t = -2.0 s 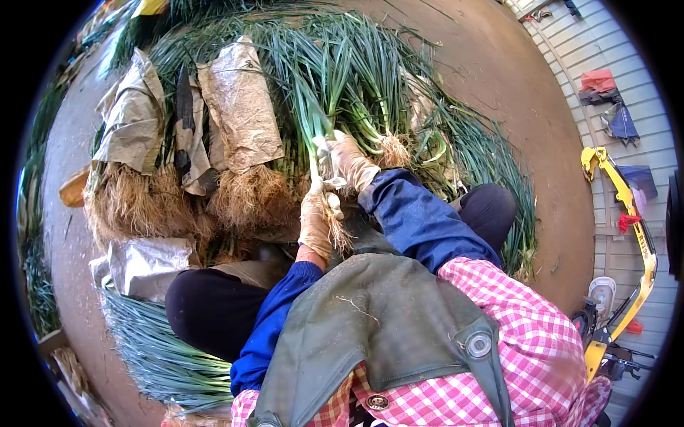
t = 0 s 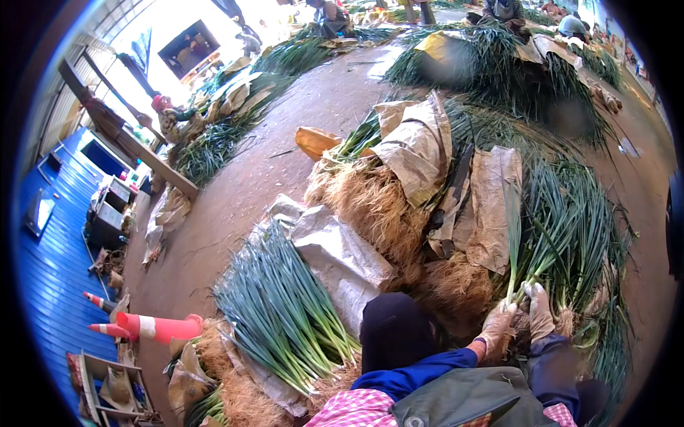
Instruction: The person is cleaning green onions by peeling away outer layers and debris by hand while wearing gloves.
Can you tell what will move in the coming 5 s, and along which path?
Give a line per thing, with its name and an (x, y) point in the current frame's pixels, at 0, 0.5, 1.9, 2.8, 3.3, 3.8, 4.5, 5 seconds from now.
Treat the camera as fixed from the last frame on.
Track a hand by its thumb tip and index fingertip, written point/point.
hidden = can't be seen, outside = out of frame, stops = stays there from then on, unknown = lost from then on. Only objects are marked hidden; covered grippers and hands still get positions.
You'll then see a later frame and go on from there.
bunch of green onions: (513, 272) (512, 278) (515, 278) (520, 271) (527, 282) (511, 278) (523, 287) (519, 281)
clump of unpeeled green onions: hidden hidden (574, 293) (574, 293) (574, 293) (556, 288) (566, 289) (566, 289)
left hand: (515, 308)/(518, 301) (508, 302)/(508, 304) (510, 299)/(517, 302) (525, 299)/(528, 297) (530, 316)/(532, 315) (516, 309)/(519, 309) (522, 316)/(525, 320) (516, 301)/(522, 308)
right hand: (528, 284)/(527, 288) (532, 317)/(527, 313) (514, 293)/(514, 294) unknown

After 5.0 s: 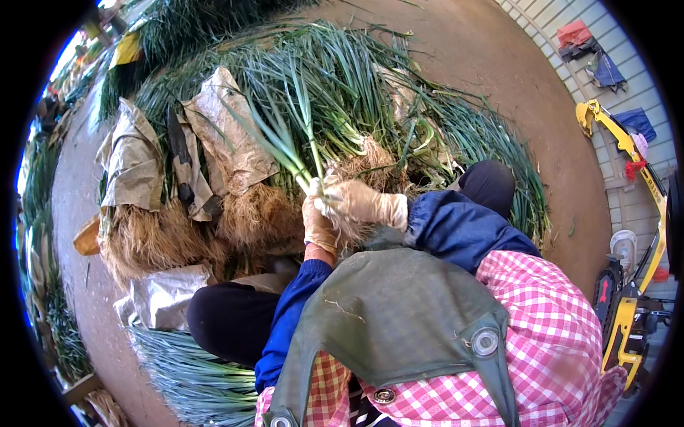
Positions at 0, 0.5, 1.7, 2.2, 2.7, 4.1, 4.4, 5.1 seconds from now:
bunch of green onions: (298, 165) (305, 167) (298, 162) (279, 167) (293, 169) (314, 160) (310, 165) (312, 168)
clump of unpeeled green onions: (344, 128) (344, 128) (354, 124) (375, 77) (348, 131) stops
left hand: (316, 181)/(328, 179) (329, 184)/(339, 185) (324, 176)/(328, 184) (310, 178)/(315, 183) (326, 179)/(331, 174) (343, 183)/(345, 180) (318, 179)/(328, 180) (317, 179)/(338, 180)
right hand: (324, 201)/(325, 198) (334, 242)/(341, 249) (369, 178)/(367, 168) (406, 89)/(380, 80) (365, 139)/(353, 147) (324, 159)/(323, 167) (324, 166)/(335, 168) (479, 121)/(483, 119)

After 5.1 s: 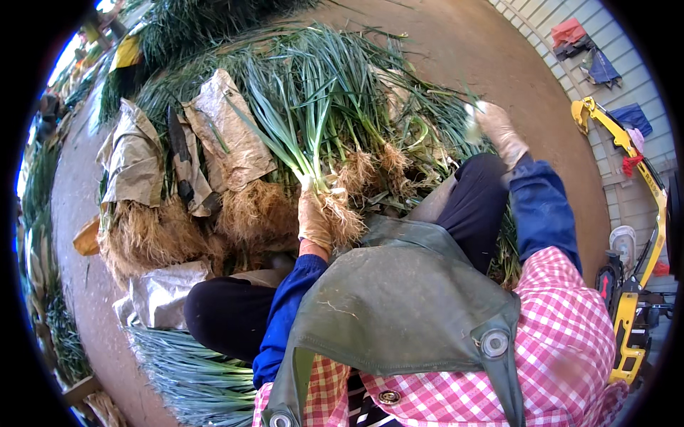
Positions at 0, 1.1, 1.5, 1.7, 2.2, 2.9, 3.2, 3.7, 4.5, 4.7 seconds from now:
bunch of green onions: (303, 165) (314, 173) (314, 177) (308, 179) (312, 178) (317, 173) (311, 177) (314, 174) (308, 180) (308, 179)
left hand: (309, 176)/(330, 176) (340, 202)/(345, 202) (346, 209)/(346, 201) (335, 207)/(334, 200) (329, 205)/(324, 191) (332, 203)/(327, 190) (330, 208)/(325, 194) (326, 204)/(323, 194) (332, 203)/(331, 198) (325, 203)/(327, 200)
right hand: (468, 113)/(472, 111) (328, 163)/(328, 174) (346, 173)/(349, 171) (328, 192)/(336, 186) (499, 95)/(473, 94) (334, 206)/(325, 209) (353, 210)/(360, 199) (323, 223)/(323, 226) (325, 171)/(320, 172) (328, 172)/(322, 172)

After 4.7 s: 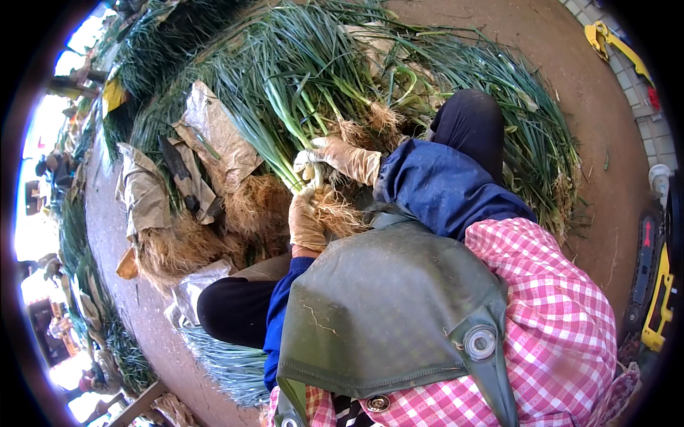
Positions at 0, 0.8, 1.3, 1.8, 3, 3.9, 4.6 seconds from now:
bunch of green onions: (289, 167) (287, 158) (291, 158) (241, 157) (288, 162) (290, 156) (279, 162)
left hand: (312, 185)/(316, 181) (294, 175)/(308, 166) (317, 175)/(323, 172) (276, 164)/(279, 155) (319, 174)/(321, 172) (317, 168)/(319, 159) (303, 172)/(309, 164)
right hand: (305, 154)/(300, 156) (307, 180)/(313, 175) (332, 143)/(340, 147) (317, 105)/(310, 113) (303, 130)/(303, 139) (306, 123)/(301, 129) (305, 142)/(307, 151)

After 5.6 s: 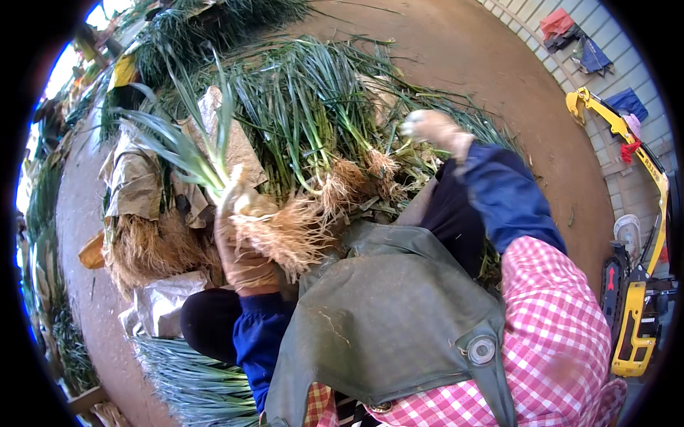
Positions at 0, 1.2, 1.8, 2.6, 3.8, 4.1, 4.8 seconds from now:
bunch of green onions: (217, 179) (291, 186) (289, 187) (288, 184) (280, 191) (289, 183) (295, 190)
left hand: (243, 196)/(245, 189) (320, 198)/(323, 193) (317, 202)/(319, 198) (320, 201)/(319, 199) (304, 202)/(307, 198) (311, 193)/(315, 188) (324, 213)/(328, 210)
right hand: (405, 127)/(405, 132) (321, 187)/(322, 186) (317, 157)/(329, 155) (302, 144)/(300, 154) (312, 209)/(304, 205) (485, 135)/(484, 128) (305, 173)/(309, 177)

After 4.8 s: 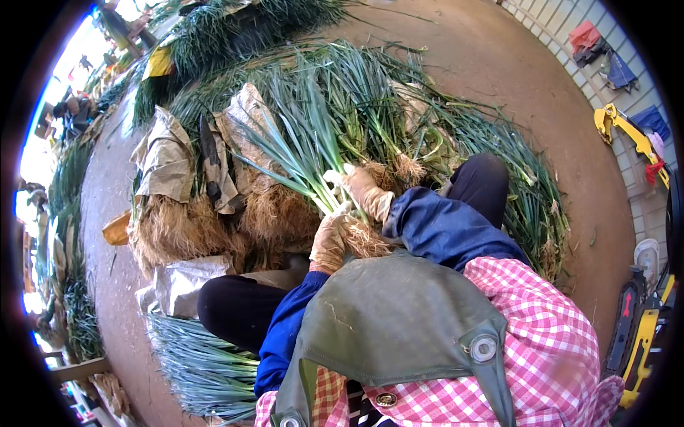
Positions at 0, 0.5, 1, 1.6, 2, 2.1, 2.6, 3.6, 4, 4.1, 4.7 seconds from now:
bunch of green onions: (320, 187) (315, 185) (305, 184) (254, 142) (161, 86) (182, 121) (286, 191) (300, 196) (297, 195) (297, 193) (301, 189)
single green onion: hidden hidden hidden hidden hidden (330, 146) (336, 131) (351, 153) (342, 157) (343, 156) (331, 150)
left hand: (345, 210)/(350, 208) (343, 207)/(353, 204) (332, 200)/(342, 195) (209, 180)/(217, 151) (163, 139)/(141, 116) (211, 178)/(192, 160) (323, 206)/(328, 202) (332, 203)/(335, 203) (327, 201)/(332, 200) (328, 198)/(334, 195) (332, 195)/(336, 195)
right hand: (330, 171)/(334, 176) (312, 150)/(321, 156) (332, 130)/(326, 135) (511, 116)/(516, 114) (341, 171)/(342, 170) (329, 182)/(337, 172) (332, 142)/(332, 145) (346, 173)/(359, 171) (325, 233)/(324, 228) (337, 201)/(330, 196) (330, 171)/(323, 186)

